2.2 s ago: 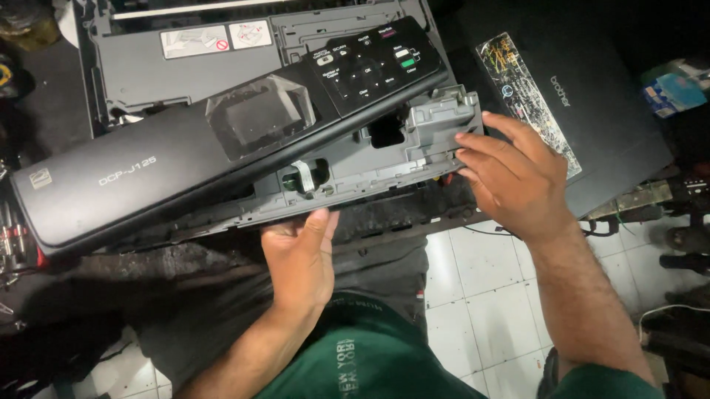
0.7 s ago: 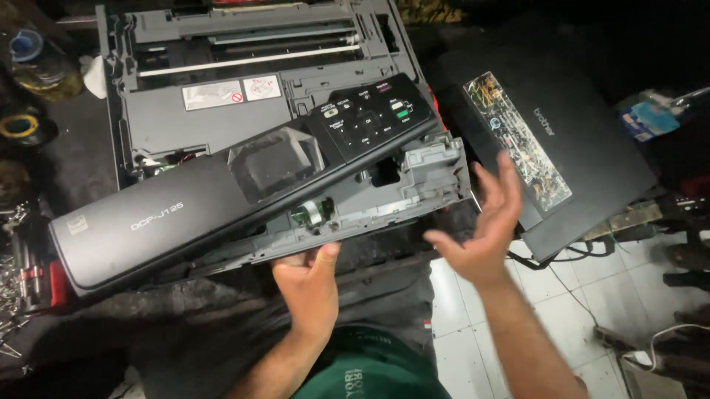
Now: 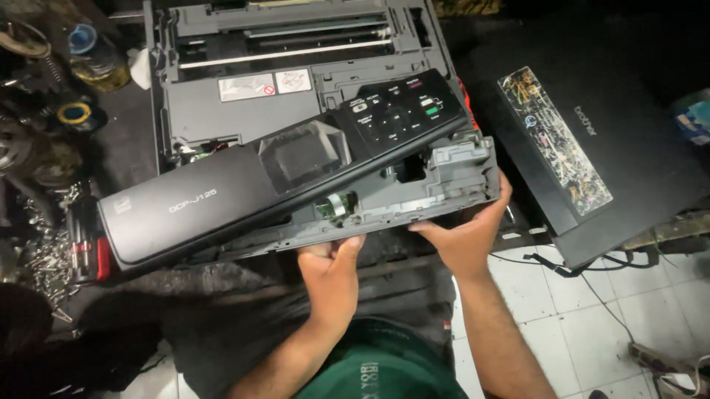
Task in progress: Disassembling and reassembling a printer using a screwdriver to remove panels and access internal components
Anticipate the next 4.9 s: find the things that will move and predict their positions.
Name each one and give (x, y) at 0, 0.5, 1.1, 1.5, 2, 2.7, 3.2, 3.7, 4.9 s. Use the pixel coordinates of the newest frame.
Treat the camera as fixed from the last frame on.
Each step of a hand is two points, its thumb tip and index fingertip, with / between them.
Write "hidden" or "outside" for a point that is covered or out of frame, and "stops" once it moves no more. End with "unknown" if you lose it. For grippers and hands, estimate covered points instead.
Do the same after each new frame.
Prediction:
black DCP-J125 control panel: (283, 172) (294, 172) (295, 174) (292, 174) (281, 181) (290, 179) (294, 179) (284, 207) (294, 191)
grey printer body: (311, 111) (318, 113) (319, 114) (317, 112) (312, 118) (315, 116) (318, 112) (320, 140) (318, 124)
left hand: (358, 229)/(355, 226) (277, 300)/(253, 297) (279, 259)/(159, 263) (275, 265)/(160, 283) (269, 268)/(175, 275) (254, 278)/(167, 240) (228, 272)/(155, 246) (236, 256)/(182, 252) (156, 245)/(123, 191)
right hand: (410, 221)/(495, 168) (409, 223)/(497, 170) (380, 236)/(497, 201) (376, 241)/(497, 205) (376, 238)/(501, 205) (416, 237)/(535, 187) (470, 198)/(499, 163) (487, 222)/(511, 177) (458, 138)/(465, 88)

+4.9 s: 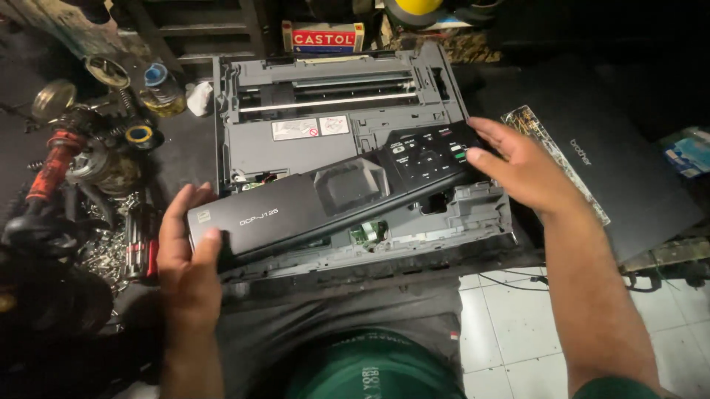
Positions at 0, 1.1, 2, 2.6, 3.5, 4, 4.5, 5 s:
black DCP-J125 control panel: (331, 194) (363, 235) (363, 237) (364, 229) (365, 242) (359, 239) (359, 233) (352, 239)
left hand: (213, 235)/(191, 188) (232, 241)/(219, 188) (295, 279)/(299, 187) (314, 288)/(304, 195) (316, 290)/(311, 203) (302, 285)/(314, 190) (346, 216)/(355, 190) (310, 282)/(293, 190)
right hand: (469, 153)/(473, 116) (490, 226)/(522, 181) (415, 267)/(431, 177) (414, 270)/(431, 180) (417, 263)/(438, 186) (422, 273)/(432, 175) (399, 228)/(386, 191) (481, 229)/(512, 137)

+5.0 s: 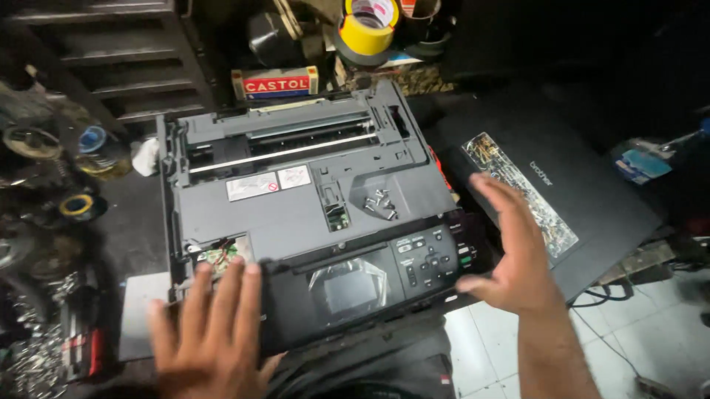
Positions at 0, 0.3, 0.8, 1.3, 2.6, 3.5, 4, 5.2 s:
black DCP-J125 control panel: (324, 297) (325, 293) (326, 300) (337, 288) (332, 293) (332, 293) (332, 293) (328, 314)
red-handled screwdriver: (443, 175) (443, 175) (443, 175) (446, 186) (529, 205) (560, 206) (524, 229) (501, 257)
left hand: (280, 359)/(250, 266) (287, 301)/(280, 261) (357, 348)/(346, 251) (409, 254)/(422, 220) (357, 208)/(377, 210) (362, 187)/(383, 186) (369, 158)/(371, 157) (183, 336)/(190, 328)
right hand: (452, 291)/(471, 189) (461, 225)/(445, 207) (482, 242)/(469, 209) (482, 220)/(471, 205) (521, 226)/(520, 202) (551, 233)/(543, 203) (496, 254)/(500, 245) (456, 302)/(488, 205)

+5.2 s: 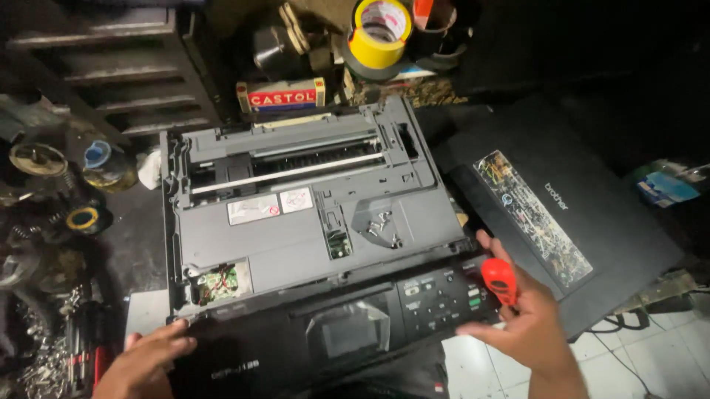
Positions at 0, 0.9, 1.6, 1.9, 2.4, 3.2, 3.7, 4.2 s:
black DCP-J125 control panel: (327, 332) (282, 311) (324, 316) (319, 316) (311, 314) (311, 317) (311, 314) (311, 310)
red-handled screwdriver: (506, 297) (618, 268) outside outside outside (654, 260) (643, 259) (652, 268)
left hand: (187, 340)/(194, 331) (235, 374)/(251, 350) (511, 311)/(506, 309) (512, 312)/(503, 309) (465, 312)/(485, 306) (443, 325)/(446, 237) (434, 305)/(436, 233) (433, 303)/(435, 231)
right hand: (457, 334)/(497, 238) (618, 268)/(604, 228) outside outside outside outside outside outside

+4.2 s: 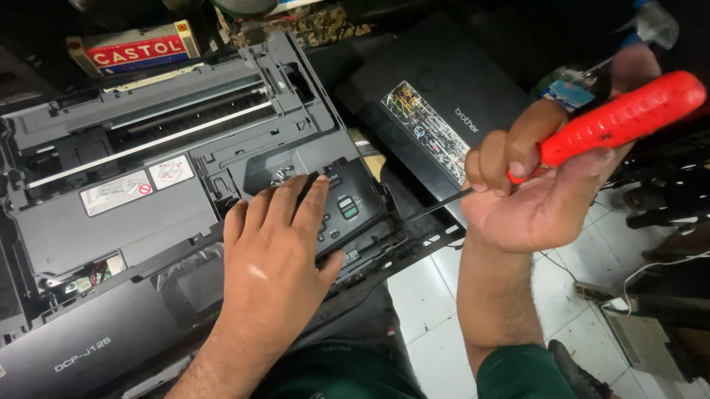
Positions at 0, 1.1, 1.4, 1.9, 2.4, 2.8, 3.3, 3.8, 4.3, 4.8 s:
red-handled screwdriver: (524, 173) (506, 188) (500, 191) (498, 175) (496, 194) (497, 186) (496, 180) (489, 177) (486, 183) (485, 176)
left hand: (337, 255)/(319, 179) (349, 247)/(331, 178) (436, 232)/(433, 205) (427, 217)/(431, 219) (470, 229)/(459, 210) (466, 223)/(463, 196) (457, 211)/(460, 195) (456, 209)/(463, 187) (446, 211)/(470, 194) (303, 273)/(263, 179)
right hand: (610, 158)/(639, 69) (553, 185)/(571, 109) (523, 178)/(545, 136) (556, 201)/(632, 61) (463, 193)/(550, 101) (495, 196)/(569, 104) (557, 212)/(570, 88) (563, 177)/(559, 85) (552, 189)/(547, 111) (505, 170)/(518, 132)

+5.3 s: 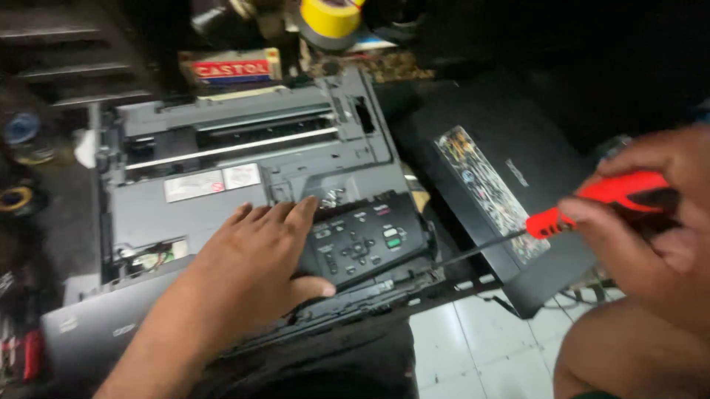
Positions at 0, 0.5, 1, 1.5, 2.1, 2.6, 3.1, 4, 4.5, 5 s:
red-handled screwdriver: (547, 223) (551, 274) (540, 271) (541, 270) (525, 270) (527, 284) (528, 286) (530, 294) (534, 272) (590, 268)
left hand: (332, 298)/(313, 198) (312, 317)/(315, 222) (326, 246)/(317, 183) (303, 197)/(320, 197) (309, 192)/(327, 198) (326, 206)/(349, 204) (338, 207)/(339, 203) (318, 195)/(337, 196) (321, 185)/(331, 188) (78, 203)/(90, 237)
right hand: (571, 210)/(610, 168) (586, 298)/(568, 268) (560, 294)/(561, 273) (576, 289)/(563, 267) (579, 278)/(551, 267) (537, 289)/(589, 296) (537, 290)/(593, 302) (527, 304)/(574, 329) (551, 266)/(613, 244) (592, 236)/(588, 212)

